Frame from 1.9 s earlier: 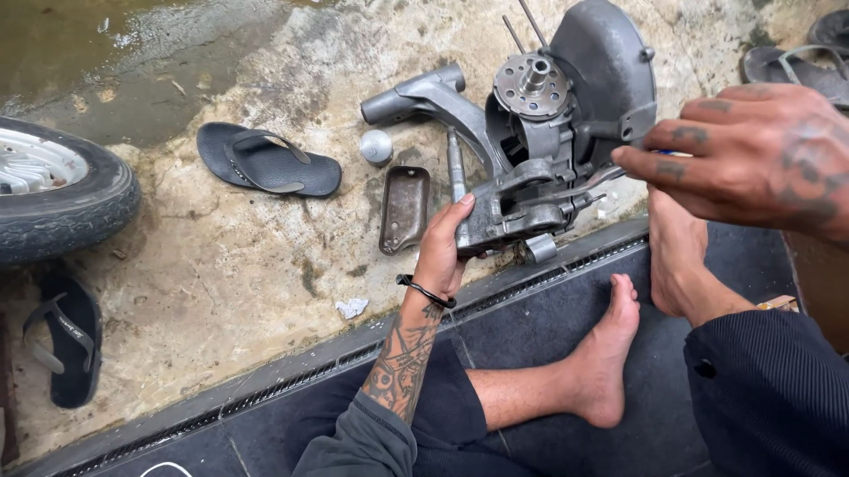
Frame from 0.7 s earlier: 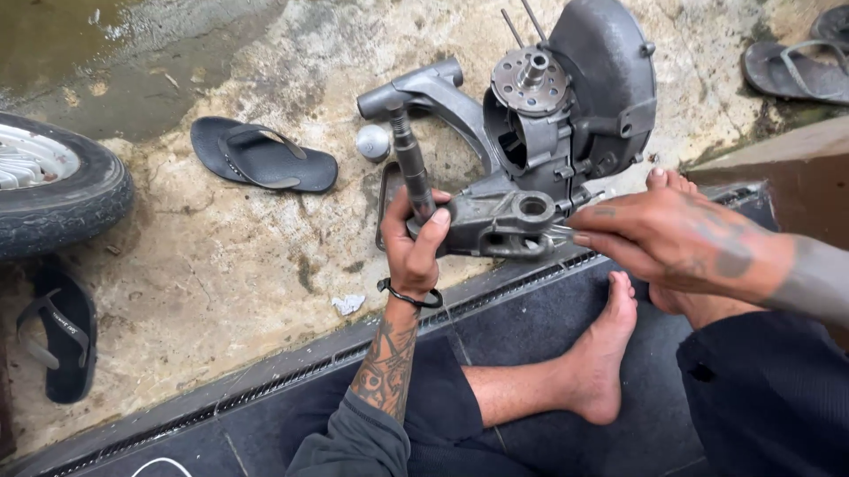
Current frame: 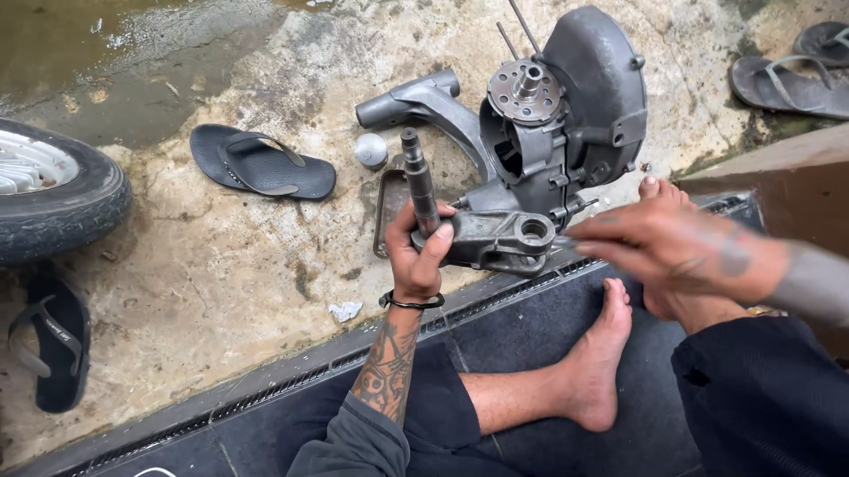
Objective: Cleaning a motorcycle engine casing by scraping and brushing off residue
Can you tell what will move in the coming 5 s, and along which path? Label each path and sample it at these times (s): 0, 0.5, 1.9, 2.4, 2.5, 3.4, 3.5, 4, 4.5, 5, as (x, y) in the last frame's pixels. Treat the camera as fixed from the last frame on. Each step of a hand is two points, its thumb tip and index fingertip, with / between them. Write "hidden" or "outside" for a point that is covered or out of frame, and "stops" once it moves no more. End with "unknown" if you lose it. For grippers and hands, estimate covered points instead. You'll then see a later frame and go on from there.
forked metal suspension link with axle: (464, 236) (453, 231) (478, 229) (498, 218) (485, 212) (486, 213) (480, 210) (493, 222) stops
clear and blue toothbrush: (568, 242) (581, 234) (572, 225) (597, 199) (610, 189) (589, 181) (636, 152) (614, 192) (599, 194) (611, 198)
left hand: (447, 227)/(451, 213) (424, 223)/(431, 208) (448, 210)/(463, 206) (475, 207)/(479, 214) (464, 194)/(472, 198) (471, 204)/(477, 199) (466, 202)/(473, 198) (478, 219)/(482, 212) (471, 223)/(476, 211) (468, 220)/(477, 211)
right hand: (592, 246)/(578, 221) (616, 249)/(585, 229) (609, 236)/(584, 217) (615, 220)/(592, 200) (627, 208)/(607, 185) (611, 194)/(595, 173) (653, 150)/(646, 131) (632, 192)/(623, 176) (620, 201)/(611, 173) (675, 196)/(636, 159)

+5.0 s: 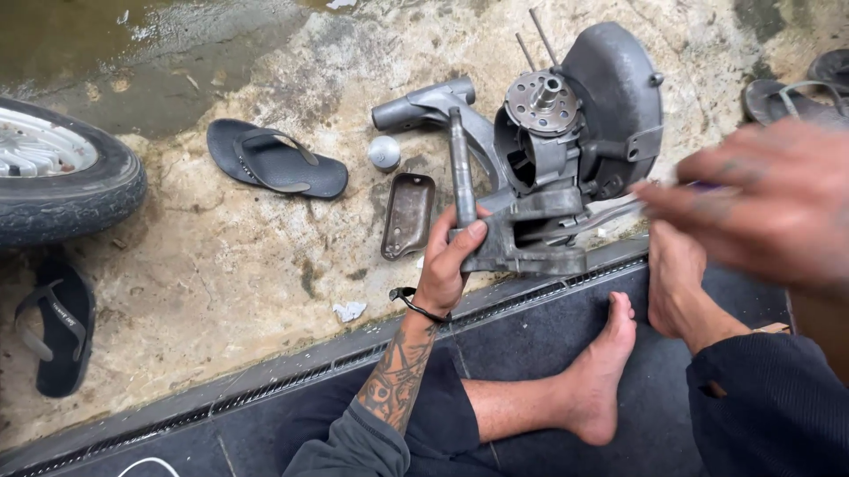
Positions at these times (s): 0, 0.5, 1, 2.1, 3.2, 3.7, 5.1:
forked metal suspension link with axle: (501, 233) (510, 229) (518, 241) (503, 240) (486, 254) (413, 245) (340, 212)
clear and blue toothbrush: (621, 209) (630, 200) (646, 224) (625, 227) (570, 269) (698, 267) (676, 273)
left hand: (478, 225)/(487, 217) (493, 231)/(502, 225) (504, 231)/(509, 229) (484, 232)/(490, 223) (469, 232)/(478, 227) (405, 214)/(436, 226) (350, 221)/(332, 212)
right hand: (685, 210)/(648, 172) (681, 223)/(641, 189) (677, 230)/(656, 194) (640, 231)/(645, 234) (595, 261)/(599, 257) (663, 198)/(660, 211) (706, 207)/(695, 220)

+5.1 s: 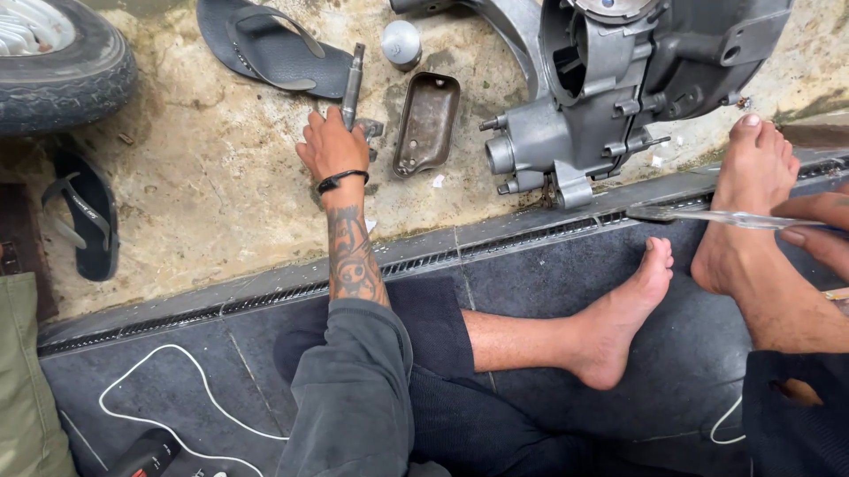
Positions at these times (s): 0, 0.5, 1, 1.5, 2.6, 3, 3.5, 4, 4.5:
forked metal suspension link with axle: (350, 117) (345, 109) (370, 78) (545, 168) (558, 177) (504, 189) (529, 214) (529, 205) (526, 223)
clear and blue toothbrush: (736, 219) (747, 190) (772, 175) (747, 101) (659, 158) (637, 197) (655, 135) (620, 208) (605, 220)
left hand: (360, 128)/(341, 116) (348, 123)/(330, 106) (368, 83)/(351, 91) (528, 149)/(517, 149) (497, 144)/(539, 119) (462, 126)/(524, 141) (503, 136)/(563, 155) (500, 130)/(551, 141) (512, 139)/(564, 171)
right hand: (805, 138)/(782, 154) (750, 120)/(741, 135) (751, 120)/(731, 135) (720, 178)/(720, 151) (609, 220)/(636, 212) (669, 202)/(684, 213) (666, 151)/(681, 118) (649, 186)/(668, 168) (645, 221)/(656, 187)

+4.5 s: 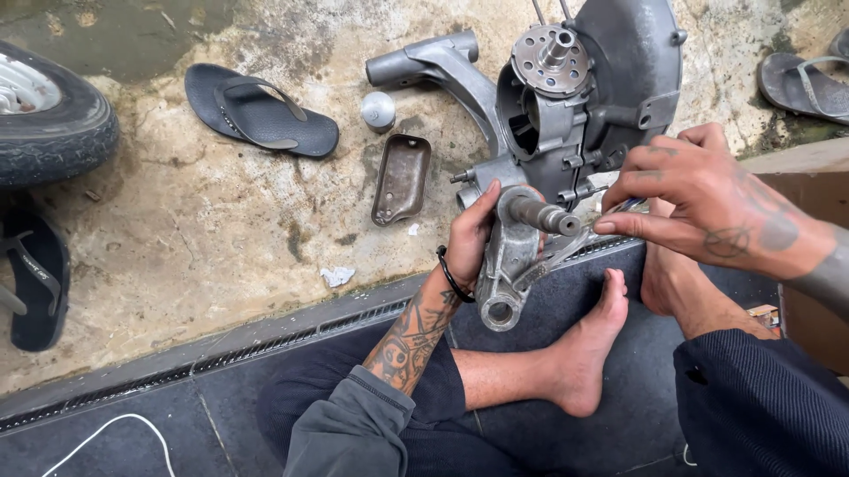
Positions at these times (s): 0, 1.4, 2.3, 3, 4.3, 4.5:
forked metal suspension link with axle: (511, 249) (514, 242) (511, 243) (534, 264) (520, 250) (515, 241)
clear and blue toothbrush: (578, 241) (751, 148) (701, 210) (620, 233) (661, 245) (695, 267)
left hand: (494, 178)/(539, 203) (502, 182)/(535, 191) (498, 180)/(533, 186) (515, 210)/(549, 221) (500, 187)/(535, 207) (489, 179)/(528, 193)
right hand: (611, 238)/(615, 213) (676, 176)/(666, 187) (662, 181)/(666, 183) (639, 244)/(642, 248) (626, 204)/(628, 211) (752, 140)/(746, 155)

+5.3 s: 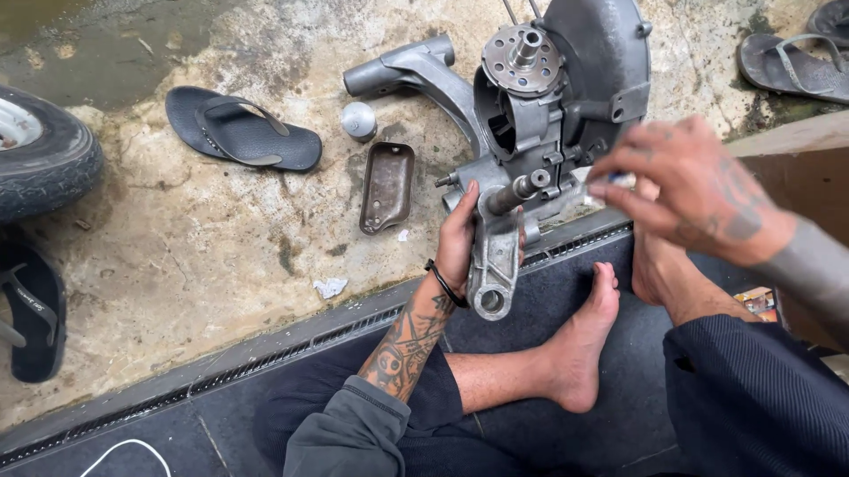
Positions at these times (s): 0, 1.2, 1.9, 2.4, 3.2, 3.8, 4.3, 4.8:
forked metal suspension link with axle: (497, 244) (481, 230) (471, 227) (489, 242) (492, 270) (484, 267) (483, 271) (493, 279)
clear and blue toothbrush: (590, 189) (564, 229) (565, 252) (562, 252) (603, 194) (615, 184) (648, 135) (651, 183)
left hand: (475, 185)/(521, 203) (451, 174)/(498, 198) (439, 173)/(488, 194) (468, 180)/(506, 203) (486, 191)/(528, 224) (486, 191)/(532, 239) (488, 193)/(532, 240) (484, 210)/(533, 247)
right hand: (594, 199)/(599, 186) (577, 219)/(572, 211) (591, 258)/(579, 235) (582, 253)/(582, 231) (621, 200)/(610, 187) (632, 181)/(627, 161) (673, 132)/(676, 123) (623, 186)/(629, 186)

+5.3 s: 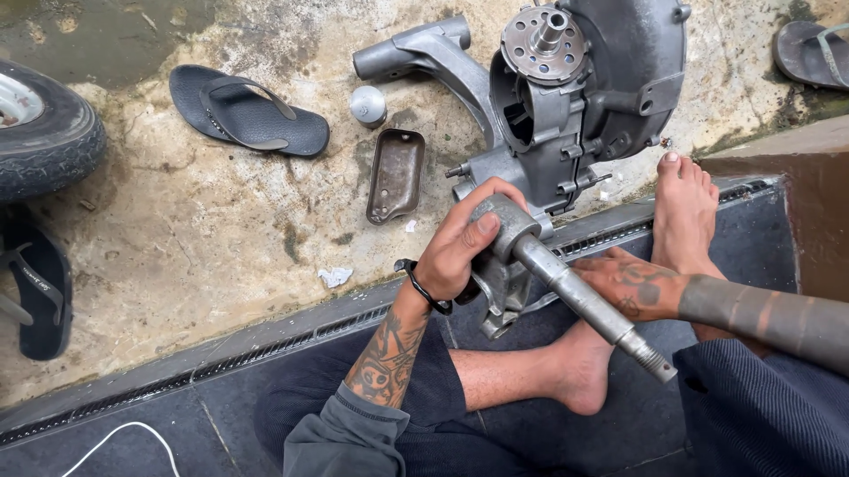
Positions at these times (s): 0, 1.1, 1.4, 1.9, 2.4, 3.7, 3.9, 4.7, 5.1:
forked metal suspension link with axle: (517, 258) (527, 249) (536, 250) (551, 261) (523, 200) (459, 274) (462, 264) (484, 266) (506, 279)
clear and blue toothbrush: (547, 299) (541, 319) (541, 319) (541, 319) (541, 319) (629, 299) (644, 326) (609, 267) (564, 257)
left hand: (497, 211)/(530, 204) (553, 266)/(536, 221) (572, 268)/(532, 230) (586, 309)/(544, 217) (528, 221)/(520, 174) (454, 267)/(466, 249) (452, 255)/(451, 238) (481, 259)/(468, 239) (515, 281)/(488, 257)
right hand: (598, 273)/(570, 258) (522, 295)/(577, 302) (555, 274)/(564, 284) (571, 265)/(582, 262) (649, 194)/(634, 185) (641, 267)/(614, 247) (651, 286)/(630, 273) (616, 270)/(613, 297) (647, 255)/(677, 245)

